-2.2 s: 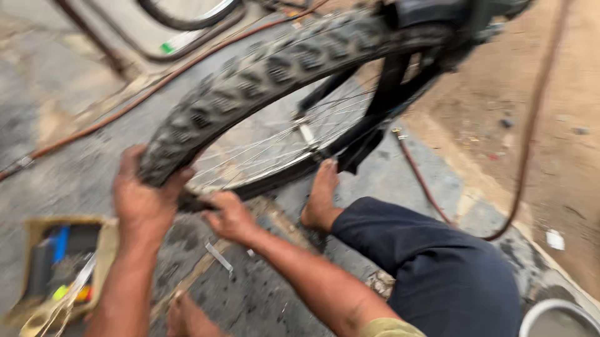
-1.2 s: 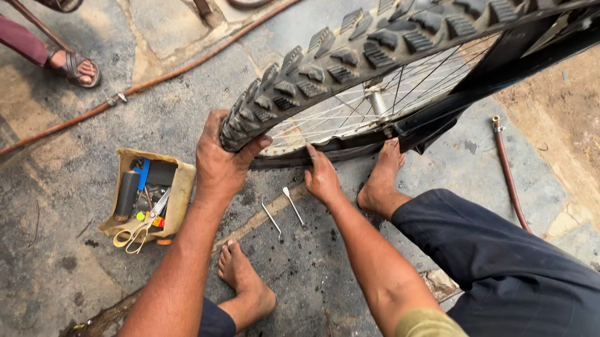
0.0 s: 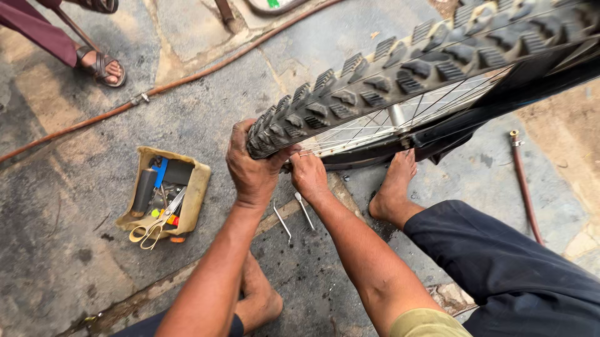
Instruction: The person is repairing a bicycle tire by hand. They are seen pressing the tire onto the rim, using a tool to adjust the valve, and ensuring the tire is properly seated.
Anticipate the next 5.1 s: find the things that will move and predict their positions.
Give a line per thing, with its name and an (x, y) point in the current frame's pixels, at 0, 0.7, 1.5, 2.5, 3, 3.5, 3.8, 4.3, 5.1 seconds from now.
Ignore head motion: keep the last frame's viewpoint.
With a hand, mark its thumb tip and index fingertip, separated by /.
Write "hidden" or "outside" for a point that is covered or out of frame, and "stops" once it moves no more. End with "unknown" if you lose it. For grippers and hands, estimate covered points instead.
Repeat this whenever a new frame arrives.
bicycle front wheel with knobby tire: (394, 98) (397, 93) (400, 91) (425, 100) (415, 119) (383, 118) (380, 105) stops
black rubber inner tube: (431, 150) (431, 150) (450, 126) (436, 146) (514, 112) (495, 147) (503, 143) (512, 150) (508, 148)
left hand: (303, 145)/(261, 119) (365, 115)/(325, 43) (299, 143)/(249, 81) (382, 66)/(358, 12) (375, 61)/(371, 25) (369, 96)/(377, 60) (291, 182)/(298, 166) (274, 173)/(271, 159) (285, 181)/(283, 163)
right hand: (298, 163)/(295, 156) (291, 173)/(289, 160) (458, 121)/(449, 124) (457, 152)/(476, 160) (560, 102)/(557, 98) (314, 195)/(323, 174) (311, 176)/(318, 152) (307, 179)/(301, 165) (278, 181)/(278, 168)

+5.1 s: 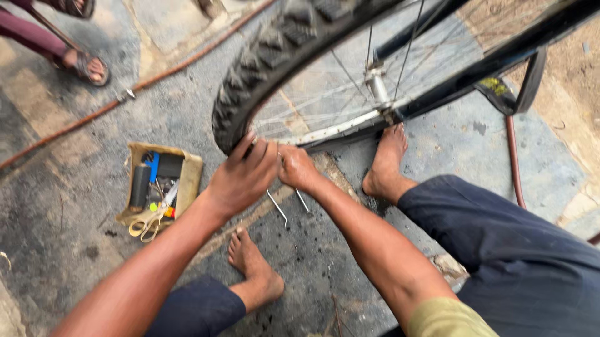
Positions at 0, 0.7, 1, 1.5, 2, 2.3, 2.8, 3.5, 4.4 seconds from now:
black rubber inner tube: (520, 98) (512, 105) (502, 97) (401, 154) (391, 159) (390, 158) (390, 156) (388, 134) (381, 137)
left hand: (268, 167)/(264, 147) (262, 124)/(235, 92) (256, 136)/(184, 46) (299, 74)/(249, 5) (262, 165)/(280, 141) (255, 161)/(259, 139) (252, 167)/(254, 143) (278, 155)/(277, 143) (278, 164)/(273, 148)
right hand: (271, 165)/(269, 152) (265, 152)/(270, 141) (255, 139)/(261, 123) (284, 154)/(295, 137) (279, 153)/(283, 142) (273, 165)/(274, 155) (263, 168)/(263, 156) (314, 151)/(315, 127) (293, 164)/(289, 153)

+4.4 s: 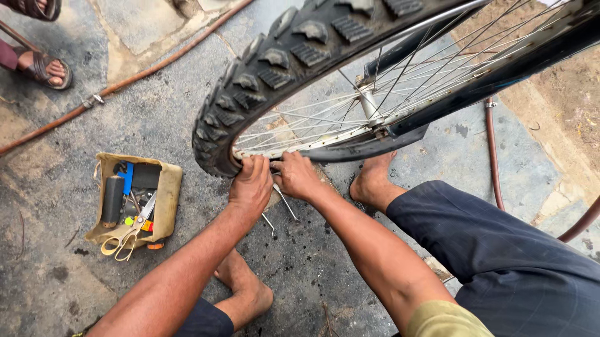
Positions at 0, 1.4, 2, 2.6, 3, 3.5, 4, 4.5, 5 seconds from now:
bicycle front wheel with knobby tire: (361, 84) (357, 81) (368, 84) (359, 94) (359, 97) (360, 93) (352, 82) (370, 78) (366, 103)
black rubber inner tube: (366, 150) (353, 151) (345, 153) (331, 168) (329, 163) (329, 160) (326, 153) (332, 153) (503, 107)
left hand: (263, 181)/(258, 165) (248, 163)/(189, 123) (246, 140)/(215, 117) (252, 131)/(213, 100) (258, 135)/(217, 101) (257, 137)/(217, 105) (237, 159)/(207, 122) (246, 194)/(165, 80) (285, 119)/(241, 34)
right hand: (278, 178)/(274, 166) (288, 177)/(290, 158) (293, 171)/(294, 151) (283, 180)/(289, 164) (282, 186)/(287, 163) (268, 187)/(262, 174) (260, 176)/(260, 150) (266, 148)/(260, 136) (269, 166)/(281, 144)

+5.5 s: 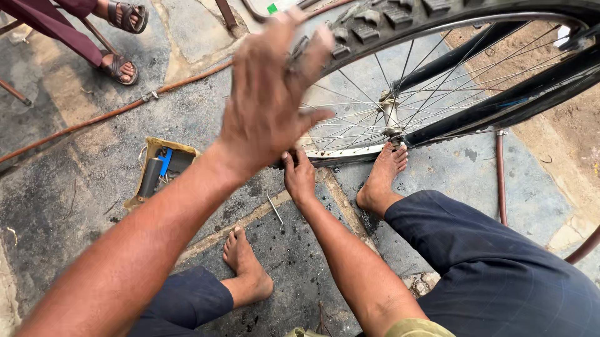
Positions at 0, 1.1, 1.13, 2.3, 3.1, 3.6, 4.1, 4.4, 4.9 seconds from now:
bicycle front wheel with knobby tire: (389, 94) (394, 89) (394, 89) (376, 86) (343, 88) (374, 87) (372, 88) (375, 86) (366, 79)
metal tire lever with flat spoon tip: (296, 200) (296, 200) (296, 200) (296, 200) (294, 192) (278, 169) (279, 153) (255, 160) (271, 188)
left hand: (331, 119)/(333, 65) (259, 162)/(270, 146) (261, 160)/(273, 144) (290, 118)/(270, 62) (303, 103)/(266, 55) (270, 123)/(252, 87) (266, 130)/(259, 93) (274, 137)/(263, 98) (277, 140)/(253, 99)
right hand: (286, 157)/(290, 151) (268, 161)/(262, 156) (268, 162)/(262, 156) (263, 132)/(266, 128) (299, 204)/(304, 202) (286, 175)/(286, 178) (283, 160)/(285, 167) (252, 160)/(247, 166) (288, 192)/(286, 192)

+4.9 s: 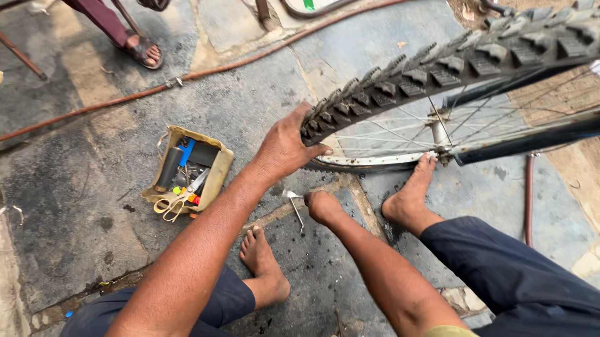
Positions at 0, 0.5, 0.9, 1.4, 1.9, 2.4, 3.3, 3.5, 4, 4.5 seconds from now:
bicycle front wheel with knobby tire: (436, 105) (444, 102) (442, 113) (437, 106) (436, 115) (435, 115) (435, 124) (433, 116) (455, 118) (459, 137)
metal tire lever with flat spoon tip: (294, 195) (330, 149) (305, 164) (281, 154) (308, 154) (333, 154) hidden hidden (264, 218) (334, 173)
left hand: (326, 154)/(305, 107) (308, 144)/(305, 107) (306, 139)/(314, 105) (305, 138)/(312, 99) (313, 142)/(316, 99) (312, 149)/(307, 116) (306, 156)/(309, 127) (303, 150)/(307, 128) (370, 129)/(377, 80) (329, 164)/(321, 128)
right hand: (310, 200)/(307, 199) (348, 164)/(348, 163) (300, 174)/(294, 179) (266, 162)/(255, 165) (240, 223)/(232, 210) (352, 167)/(348, 162) (281, 174)/(279, 180) (279, 178)/(274, 179) (277, 231)/(265, 212) (347, 183)/(347, 179)

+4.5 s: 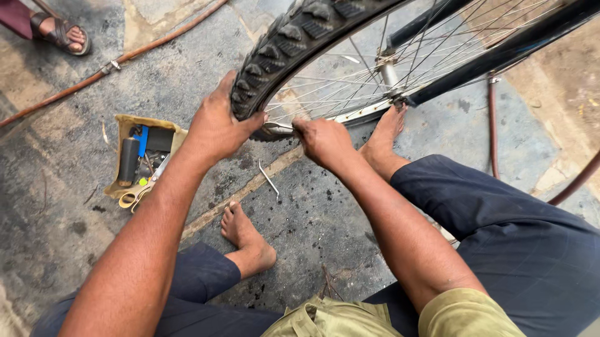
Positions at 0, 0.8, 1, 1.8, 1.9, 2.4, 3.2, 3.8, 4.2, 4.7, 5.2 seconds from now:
bicycle front wheel with knobby tire: (382, 58) (367, 49) (369, 45) (381, 51) (380, 54) (367, 50) (365, 52) (382, 45) (393, 42) (381, 47) (383, 44)
metal tire lever with flat spoon tip: (280, 125) (264, 163) (262, 170) (323, 179) (323, 179) (323, 179) (323, 179) (323, 179) (323, 179) (323, 179) hidden
small metal valve nut: hidden hidden hidden hidden hidden hidden hidden (269, 161) (288, 112) (274, 118) hidden
left hand: (262, 115)/(246, 78) (257, 121)/(243, 70) (254, 133)/(243, 68) (258, 138)/(237, 106) (259, 136)/(238, 104) (216, 153)/(224, 139) (233, 172)/(229, 164) (261, 155)/(255, 150) (236, 144)/(230, 126) (252, 141)/(235, 113) (252, 153)/(256, 145)
right hand: (296, 133)/(296, 129) (225, 154)/(224, 160) (260, 188)/(270, 195) (271, 116)/(267, 120) (268, 113)/(267, 127) (269, 102)/(271, 121) (286, 108)/(287, 114) (277, 152)/(276, 145) (291, 107)/(290, 106) (279, 113)/(280, 113) (268, 145)/(265, 134)

